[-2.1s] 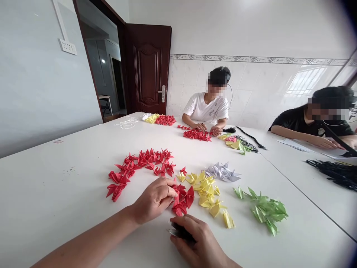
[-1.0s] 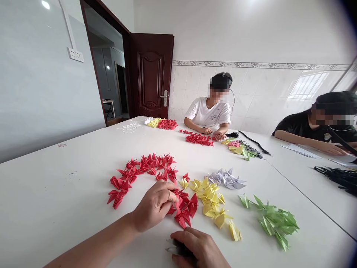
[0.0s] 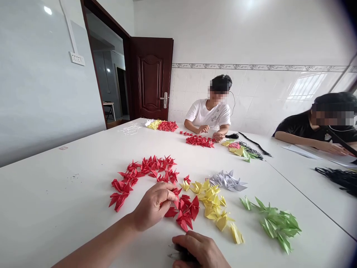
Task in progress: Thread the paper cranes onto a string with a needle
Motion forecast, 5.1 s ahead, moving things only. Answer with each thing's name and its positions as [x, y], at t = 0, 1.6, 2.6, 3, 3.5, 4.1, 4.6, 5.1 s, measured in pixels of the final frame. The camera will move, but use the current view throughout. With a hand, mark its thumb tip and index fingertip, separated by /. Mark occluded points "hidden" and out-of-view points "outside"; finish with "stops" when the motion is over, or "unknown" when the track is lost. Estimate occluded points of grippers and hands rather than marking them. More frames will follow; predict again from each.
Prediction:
black thread snips: [184, 254] [191, 255] [186, 259] [198, 240] [196, 226] [196, 226] [197, 238] [184, 256]
red paper crane: [176, 202] [179, 206] [179, 206] [180, 204] [180, 210] [184, 214] [178, 210] [160, 202]
left hand: [169, 197]/[176, 205] [171, 202]/[179, 209] [171, 202]/[179, 207] [173, 201]/[179, 205] [175, 205]/[182, 211] [179, 213]/[185, 221] [175, 208]/[181, 205] [161, 181]/[165, 176]
right hand: [174, 266]/[170, 245] [176, 253]/[173, 247] outside/[169, 252] [185, 244]/[180, 224] [189, 225]/[184, 216] [187, 225]/[185, 217] [187, 233]/[182, 226] [192, 267]/[172, 254]

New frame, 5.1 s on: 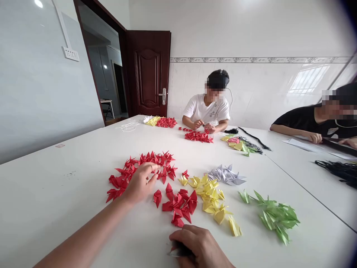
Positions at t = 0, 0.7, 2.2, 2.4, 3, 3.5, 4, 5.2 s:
black thread snips: [181, 249] [188, 235] [196, 221] [196, 220] [196, 220] [190, 232] [184, 240] [184, 244]
red paper crane: [157, 197] [164, 193] [182, 211] [182, 210] [178, 207] [169, 197] [167, 195] [159, 196]
left hand: [157, 176]/[162, 171] [166, 188]/[168, 190] [173, 211]/[181, 219] [173, 211]/[181, 220] [171, 202]/[179, 208] [170, 194]/[175, 197] [167, 190]/[174, 192] [136, 171]/[137, 165]
right hand: [189, 261]/[168, 249] [182, 241]/[176, 224] [189, 216]/[189, 229] [190, 217]/[188, 228] [189, 218]/[187, 223] [181, 238]/[176, 228] [178, 251]/[173, 234] [187, 256]/[173, 241]

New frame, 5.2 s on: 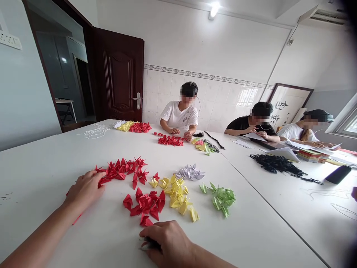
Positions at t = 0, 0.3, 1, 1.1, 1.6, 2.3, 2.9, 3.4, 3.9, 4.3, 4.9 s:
black thread snips: [151, 243] [151, 243] [152, 245] [152, 244] [152, 244] [151, 244] [153, 240] [159, 225] [161, 222] stops
red paper crane: hidden hidden hidden hidden hidden [112, 177] [129, 195] [129, 200] [137, 204] [142, 209] [144, 213]
left hand: [102, 182]/[104, 175] [102, 181]/[106, 175] [108, 175]/[108, 175] [107, 172]/[108, 175] [104, 173]/[109, 174] [118, 177]/[119, 168] [134, 194]/[140, 185] [136, 196]/[141, 187] [139, 203]/[145, 197] [143, 207]/[148, 203] [143, 210]/[149, 206]
right hand: [153, 252]/[140, 243] [152, 251]/[140, 242] [152, 253]/[139, 241] [152, 253]/[139, 242] [151, 253]/[139, 243] [149, 254]/[139, 239] [146, 252]/[139, 238] [151, 229]/[147, 223] [153, 220]/[150, 221] [154, 218]/[154, 230] [151, 219]/[154, 237]

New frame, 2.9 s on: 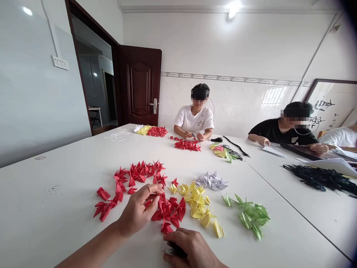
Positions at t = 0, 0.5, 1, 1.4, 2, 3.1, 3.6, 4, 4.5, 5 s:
black thread snips: [176, 249] [182, 234] [184, 231] [185, 230] [183, 230] [174, 248] [174, 248] [174, 247] [185, 230] [185, 230]
red paper crane: [151, 198] [151, 203] [159, 208] [164, 214] [166, 219] [149, 206] [149, 206] [149, 206] hidden hidden
red paper crane: hidden hidden hidden hidden hidden hidden hidden [151, 183] [165, 212] [168, 218]
left hand: [156, 198]/[162, 189] [159, 200]/[163, 191] [161, 207]/[167, 202] [165, 212]/[171, 209] [166, 215]/[173, 213] [149, 184]/[153, 180] [153, 186]/[156, 184] [153, 184]/[156, 184] [168, 210]/[174, 207] [169, 219]/[177, 216]
right hand: [168, 261]/[161, 244] [174, 237]/[170, 229] [176, 228]/[172, 228] [177, 226]/[177, 239] [174, 226]/[177, 246] [166, 249]/[168, 265] [165, 247]/[170, 267] [165, 250]/[165, 261] [178, 228]/[175, 236] [177, 227]/[175, 233]

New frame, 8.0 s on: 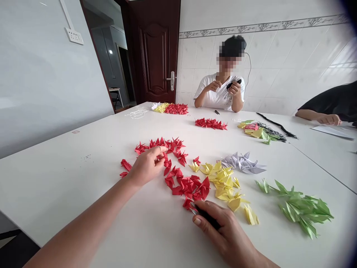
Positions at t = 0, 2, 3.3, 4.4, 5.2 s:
black thread snips: [205, 216] [205, 210] [199, 219] stops
red paper crane: [163, 159] [183, 181] [178, 178] [173, 172] [173, 172]
left hand: [162, 158]/[167, 151] [184, 182]/[187, 187] [181, 176]/[188, 179] [178, 171]/[182, 172] [180, 173]/[182, 172]
right hand: [195, 215]/[191, 215] [194, 211]/[192, 210] [190, 228]/[182, 212] [190, 229]/[185, 219] [190, 230]/[189, 224]

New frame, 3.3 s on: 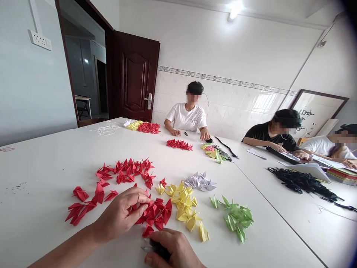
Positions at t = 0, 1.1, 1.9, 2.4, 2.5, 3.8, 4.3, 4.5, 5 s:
red paper crane: [141, 205] [136, 198] [137, 199] [135, 198] [135, 199] [137, 197] [137, 197] [136, 197] [137, 200]
left hand: [144, 202]/[151, 205] [141, 197]/[146, 198] [144, 199]/[147, 197] [140, 198]/[146, 197] [140, 198]/[146, 197] [140, 199]/[144, 199] stops
right hand: [148, 262]/[141, 244] [147, 263]/[144, 253] [147, 264]/[147, 257] [147, 265]/[146, 258] [148, 265]/[146, 257] [147, 264]/[145, 254] [147, 262]/[144, 251] [146, 262]/[144, 253] [147, 265]/[144, 255]

